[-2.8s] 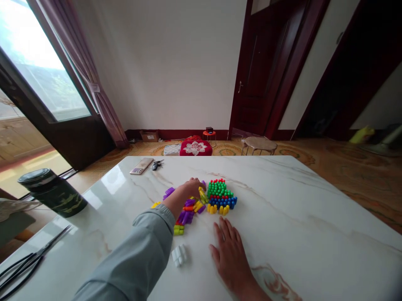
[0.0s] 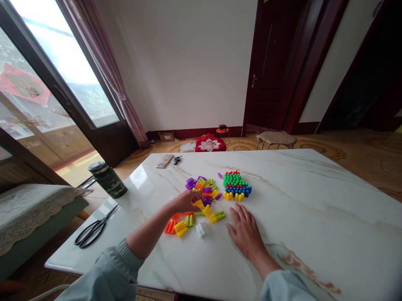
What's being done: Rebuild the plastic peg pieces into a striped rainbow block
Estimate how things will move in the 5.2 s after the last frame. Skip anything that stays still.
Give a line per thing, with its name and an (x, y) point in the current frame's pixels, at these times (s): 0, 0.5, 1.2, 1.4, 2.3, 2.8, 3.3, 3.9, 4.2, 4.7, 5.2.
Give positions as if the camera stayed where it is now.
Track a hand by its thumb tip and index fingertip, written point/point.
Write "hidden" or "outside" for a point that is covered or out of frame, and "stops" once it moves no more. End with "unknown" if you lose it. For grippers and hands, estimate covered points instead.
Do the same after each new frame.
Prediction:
lime green peg piece: (220, 216) (220, 216) (220, 216) (220, 216) (220, 216) (220, 216) (220, 216) (225, 214) (212, 226) (216, 221) (215, 220)
yellow peg piece: (199, 204) (189, 240) (189, 240) (189, 240) (189, 240) hidden hidden hidden hidden hidden hidden
yellow peg piece: hidden hidden (207, 188) (206, 189) (211, 237) (209, 231) stops
left hand: (198, 210)/(203, 202) (199, 188)/(205, 186) (204, 193)/(210, 185) (205, 192)/(208, 187) (211, 243)/(217, 232) (200, 257)/(205, 246) (204, 240)/(208, 222) (206, 241)/(209, 222) (206, 241)/(205, 219) (199, 234)/(204, 227) (201, 235)/(204, 227)
right hand: (231, 223)/(231, 209) (231, 224)/(230, 209) (229, 224)/(230, 209) (229, 224)/(230, 209) (230, 223)/(231, 209) (230, 223)/(231, 209) (230, 223)/(228, 208) (223, 217)/(219, 211) (215, 229)/(206, 221) (218, 224)/(211, 217) (207, 237)/(204, 226)

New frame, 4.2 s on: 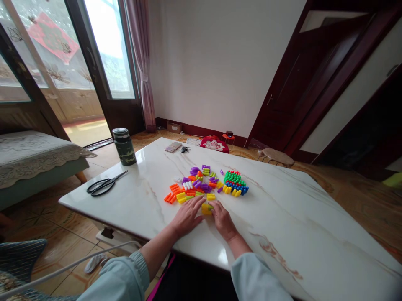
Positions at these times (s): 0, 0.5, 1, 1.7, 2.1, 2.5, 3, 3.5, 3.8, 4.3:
yellow peg piece: (220, 185) (220, 185) (220, 185) (220, 185) (220, 185) (220, 185) (220, 185) (220, 185) (217, 181) (213, 176)
left hand: (204, 217)/(207, 200) (199, 210)/(204, 206) (200, 211)/(204, 206) (202, 212)/(203, 202) stops
right hand: (213, 209)/(207, 202) (217, 206)/(211, 200) (206, 213)/(204, 205) (243, 200)/(241, 197) (248, 197)/(246, 193) (246, 196)/(249, 192) (246, 197)/(247, 195) (232, 190)/(231, 189) (215, 185)/(215, 183) (212, 176)/(212, 178)

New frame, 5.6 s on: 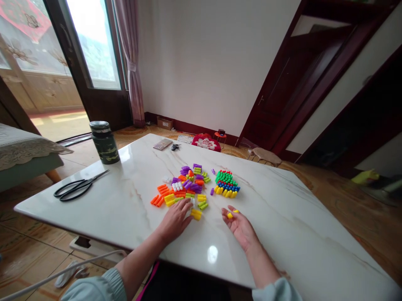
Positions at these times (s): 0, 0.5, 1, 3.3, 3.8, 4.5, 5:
yellow peg piece: (232, 214) (245, 201) (240, 192) stops
yellow peg piece: hidden hidden hidden (187, 181) (208, 214) (217, 211) (217, 211)
left hand: (192, 216)/(194, 206) (192, 216)/(194, 205) (191, 216)/(194, 205) (187, 185)/(190, 179) (203, 218)/(212, 207) (208, 198)/(214, 189) (213, 195)/(219, 187)
right hand: (230, 209)/(230, 207) (243, 200)/(243, 199) (240, 196)/(240, 190) (212, 218)/(208, 212) (207, 222)/(212, 201) (215, 213)/(214, 209) (215, 213)/(214, 209)

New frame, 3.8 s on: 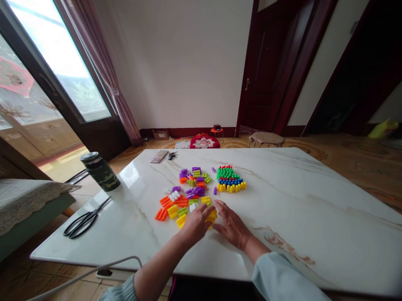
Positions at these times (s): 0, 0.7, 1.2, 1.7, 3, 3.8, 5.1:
yellow peg piece: (212, 216) (221, 210) (222, 210) (222, 209) (225, 195) (222, 192) (223, 191)
left hand: (210, 221)/(216, 207) (211, 199)/(215, 189) (216, 195)/(220, 185) (212, 194)/(216, 190) (210, 226)/(210, 209) (210, 226)/(209, 210) (182, 230)/(182, 225)
right hand: (213, 225)/(213, 202) (221, 212)/(219, 209) (221, 213)/(219, 209) (221, 213)/(219, 209) (229, 196)/(227, 193) (221, 205)/(220, 196) (218, 217)/(218, 204)

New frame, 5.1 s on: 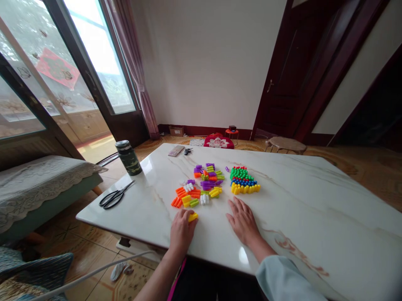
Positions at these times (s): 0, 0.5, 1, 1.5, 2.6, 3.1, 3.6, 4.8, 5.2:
yellow peg piece: (193, 217) (228, 211) (243, 204) (248, 196) (244, 191) stops
yellow peg piece: (214, 193) (214, 193) (214, 193) (214, 193) (214, 193) (216, 193) (230, 207) (255, 202) (255, 195)
left hand: (194, 219)/(195, 214) (225, 213)/(231, 208) (225, 216)/(230, 207) (224, 216)/(231, 211) (225, 215)/(232, 213) (213, 200)/(216, 190) (228, 211)/(233, 215) (225, 211)/(224, 198) unknown
right hand: (229, 214)/(229, 202) (229, 213)/(226, 207) (244, 205)/(245, 197) (250, 200)/(249, 203) (238, 210)/(237, 200) (237, 210)/(237, 200) (232, 212)/(227, 203) (261, 205)/(257, 201) (262, 197)/(258, 190)

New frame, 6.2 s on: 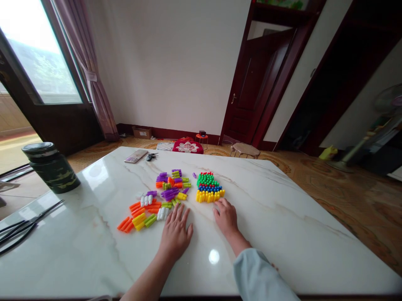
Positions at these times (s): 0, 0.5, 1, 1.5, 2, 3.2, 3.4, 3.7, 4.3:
left hand: (190, 224)/(190, 209) (191, 224)/(189, 209) (192, 224)/(190, 210) (191, 224)/(190, 210) (185, 225)/(193, 211) (187, 223)/(190, 214) (186, 222)/(188, 209) (185, 223)/(188, 217) (186, 223)/(189, 217)
right hand: (216, 208)/(214, 203) (215, 209)/(213, 205) (206, 214)/(202, 212) (196, 218)/(194, 214) (197, 217)/(195, 208) (195, 218)/(193, 208) (193, 217)/(194, 204) (191, 220)/(189, 218) (191, 221)/(188, 218)

